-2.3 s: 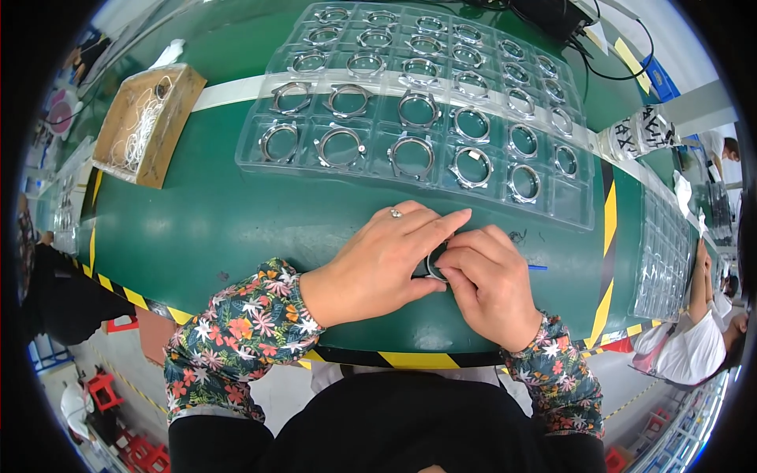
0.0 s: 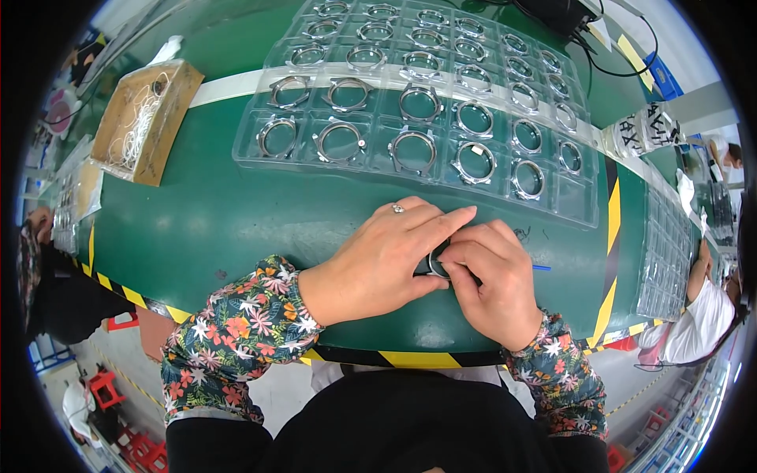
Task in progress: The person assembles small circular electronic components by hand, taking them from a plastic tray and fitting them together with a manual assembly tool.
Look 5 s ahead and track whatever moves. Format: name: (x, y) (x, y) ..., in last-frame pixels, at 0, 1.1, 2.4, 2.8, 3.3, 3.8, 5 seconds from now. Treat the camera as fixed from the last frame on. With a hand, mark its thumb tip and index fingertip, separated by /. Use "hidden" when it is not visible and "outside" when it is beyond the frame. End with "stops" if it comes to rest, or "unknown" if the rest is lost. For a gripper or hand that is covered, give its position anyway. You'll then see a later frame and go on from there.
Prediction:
silver ring-shaped watch case: (447, 260) (445, 260) (498, 216) (547, 197) (565, 211) (569, 216) (567, 196)
thin hand tool with blue end: (535, 267) (536, 269) (582, 257) (608, 238) (594, 252) (589, 259) (597, 236)
left hand: (442, 281)/(482, 209) (439, 282)/(477, 206) (490, 244)/(523, 197) (540, 216)/(566, 179) (552, 237)/(575, 193) (554, 241)/(566, 219) (547, 216)/(554, 206)
right hand: (458, 262)/(456, 257) (456, 259)/(455, 253) (536, 247)/(559, 257) (601, 221)/(608, 221) (585, 232)/(594, 210) (574, 243)/(579, 229) (588, 223)/(591, 215)

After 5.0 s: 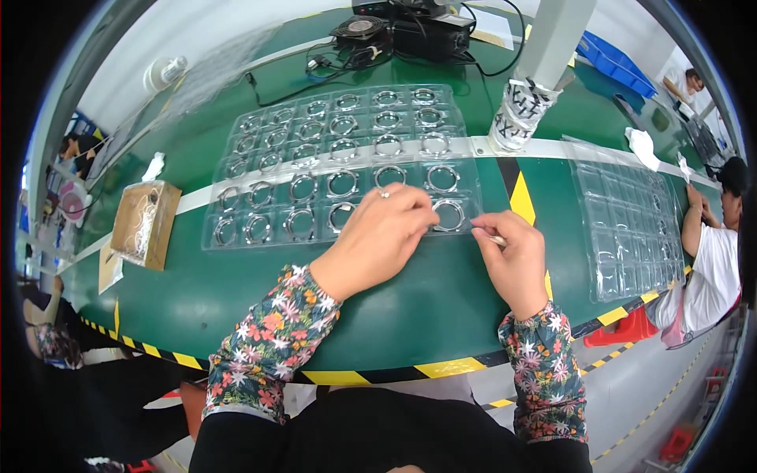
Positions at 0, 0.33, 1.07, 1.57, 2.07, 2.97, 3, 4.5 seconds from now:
clear plastic tray of watch cases: (343, 166) (343, 166) (343, 166) (343, 166) (343, 166) (339, 159) (340, 158) (334, 206)
silver ring-shaped watch case: (447, 215) (448, 215) (448, 215) (448, 215) (448, 215) (437, 203) (440, 201) (435, 253)
silver ring-shaped watch case: (442, 179) (442, 179) (442, 179) (442, 179) (442, 179) (432, 170) (435, 168) (429, 217)
thin hand tool with blue end: (499, 240) (493, 241) (496, 241) (521, 252) (524, 248) (529, 241) (534, 239) (515, 238)
left hand: (430, 240)/(434, 230) (432, 264)/(429, 253) (389, 275)/(388, 262) (373, 276)/(373, 271) (221, 253)/(218, 248) (206, 222)/(204, 213) stops
right hand: (484, 231)/(484, 223) (480, 235)/(479, 228) (477, 234)/(477, 227) (461, 238)/(463, 232) (493, 240)/(493, 230) (486, 202)/(491, 204) (487, 203)/(492, 202) (461, 221)/(467, 214)

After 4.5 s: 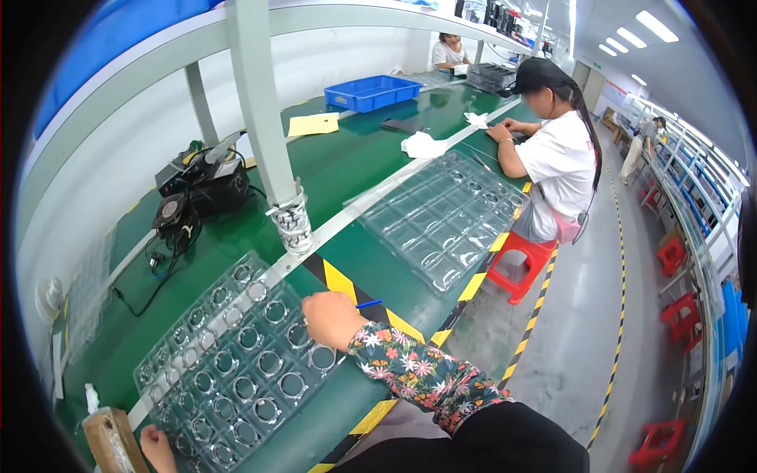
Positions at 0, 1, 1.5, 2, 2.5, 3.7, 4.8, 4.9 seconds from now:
clear plastic tray of watch cases: (237, 369) (248, 390) (250, 393) (363, 347) (598, 256) (646, 209) (569, 121) (561, 118)
silver ring-shaped watch case: (322, 356) (345, 381) (370, 401) (478, 382) (628, 345) hidden (585, 144) (576, 140)
silver ring-shaped watch case: (299, 335) (315, 361) (343, 372) (458, 355) (628, 323) hidden (578, 138) (568, 134)
thin hand tool with blue end: (363, 305) (378, 333) (458, 344) (535, 349) hidden hidden hidden hidden
left hand: (161, 434)/(155, 428) (176, 453)/(176, 448) (177, 442)/(176, 432) (221, 396)/(208, 378) (493, 234)/(487, 229) (612, 196)/(607, 191) (535, 141)/(528, 140) (529, 141)/(522, 141)
right hand: (317, 324)/(318, 315) (329, 344)/(322, 320) (365, 357)/(354, 332) (495, 342)/(491, 316) (639, 331)/(641, 313) (678, 258)/(680, 248) (580, 134)/(576, 128) (569, 129)/(564, 123)

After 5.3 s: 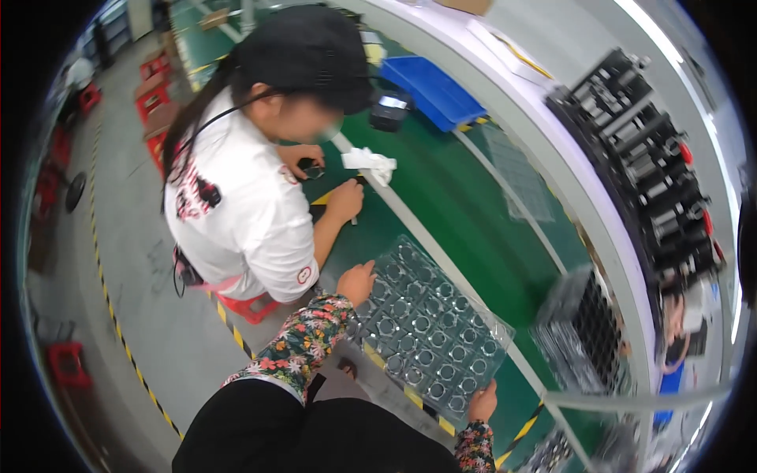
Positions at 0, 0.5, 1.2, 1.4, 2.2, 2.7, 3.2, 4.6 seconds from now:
clear plastic tray of watch cases: (428, 331) (398, 316) stops
red plastic stool with brown woven cushion: hidden (137, 141) (137, 141) (137, 141) (137, 141) (158, 109) (111, 139) (114, 335)
left hand: (378, 277)/(375, 265) (333, 345)/(339, 330) (127, 325)/(130, 330) (110, 266)/(113, 268) (134, 156)/(135, 149) (154, 140)/(160, 145) (141, 146)/(143, 150) (155, 358)/(144, 354)
right hand: (486, 391)/(498, 379) (488, 368)/(495, 361) (266, 319)/(274, 320) (240, 299)/(247, 299) (151, 352)/(159, 355) (93, 316)/(93, 324) (100, 351)/(101, 355) outside

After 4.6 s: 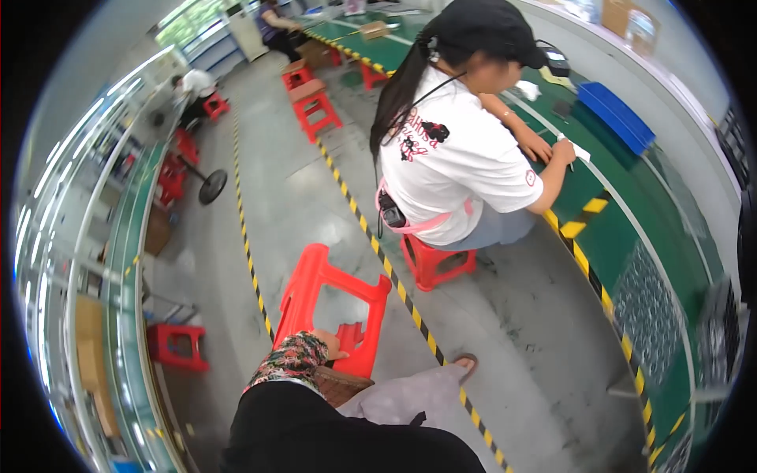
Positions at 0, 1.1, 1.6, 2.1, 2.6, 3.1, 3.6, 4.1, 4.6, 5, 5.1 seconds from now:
clear plastic tray of watch cases: (645, 310) (647, 304) (641, 300) (642, 296) (637, 303) (646, 307) (646, 307) (646, 307) (649, 309) (660, 288) (660, 283)
silver ring-shaped watch case: hidden hidden hidden hidden hidden hidden (666, 365) (666, 365) (661, 372) (666, 349) (667, 342)
silver ring-shaped watch case: hidden hidden hidden hidden hidden hidden (673, 350) (673, 350) (668, 357) (673, 336) (675, 329)
thin hand tool with blue end: hidden hidden hidden hidden hidden hidden hidden hidden (657, 391) (661, 363) (663, 356)
red plastic stool with brown woven cushion: (332, 325) (503, 410) (547, 325) (537, 331) (518, 339) hidden hidden hidden hidden hidden hidden
left hand: (354, 356)/(333, 351) (580, 235)/(584, 248) (567, 273)/(574, 284) (556, 304)/(558, 309) (517, 321)/(516, 320) (512, 339)/(511, 339) (546, 337)/(545, 338) (528, 307)/(526, 307) (610, 268)/(612, 254) (618, 236)/(621, 219) (619, 231)/(621, 215)
right hand: outside (638, 385)/(633, 369) (657, 373)/(654, 362) (665, 361)/(662, 355) (670, 359)/(669, 353) (649, 422)/(652, 418) (576, 454)/(574, 456) (608, 436)/(613, 430) (661, 389)/(663, 384) (663, 368)/(670, 354) (665, 361)/(672, 346)

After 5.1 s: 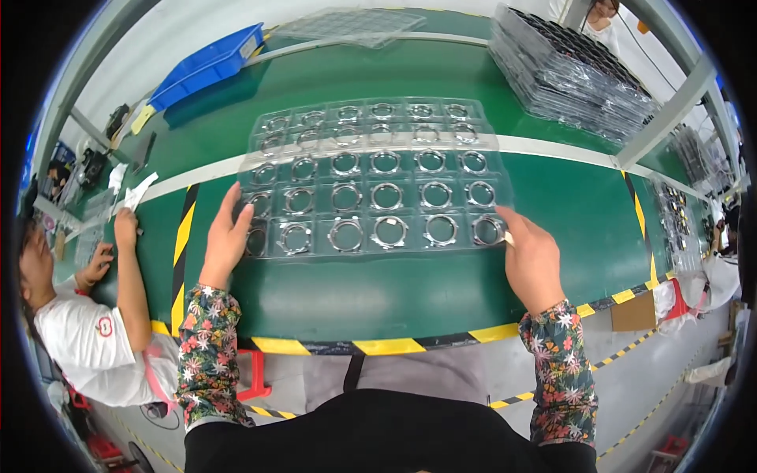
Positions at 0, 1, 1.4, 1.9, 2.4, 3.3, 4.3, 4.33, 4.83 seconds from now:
clear plastic tray of watch cases: (373, 175) (387, 154) (387, 154) (376, 163) (374, 166) (358, 170) stops
silver ring-shaped watch case: (487, 231) (475, 207) stops
silver ring-shaped watch case: (480, 193) (467, 181) (464, 179) (452, 276) (432, 273) (424, 275) stops
thin hand tool with blue end: (509, 238) (513, 210) (508, 201) (501, 222) (515, 217) (460, 248) (495, 265) stops
left hand: (252, 209)/(240, 184) (452, 193)/(459, 186) (454, 189)/(454, 185) (430, 263)/(438, 272) (426, 275)/(437, 258) (422, 302)/(435, 233) (418, 301)/(439, 227) stops
right hand: (521, 238)/(508, 210) (519, 207)/(507, 187) (510, 203)/(504, 186) (485, 240)/(494, 192) (501, 232)/(503, 186) (462, 248)/(456, 244) (435, 271)/(433, 264) stops

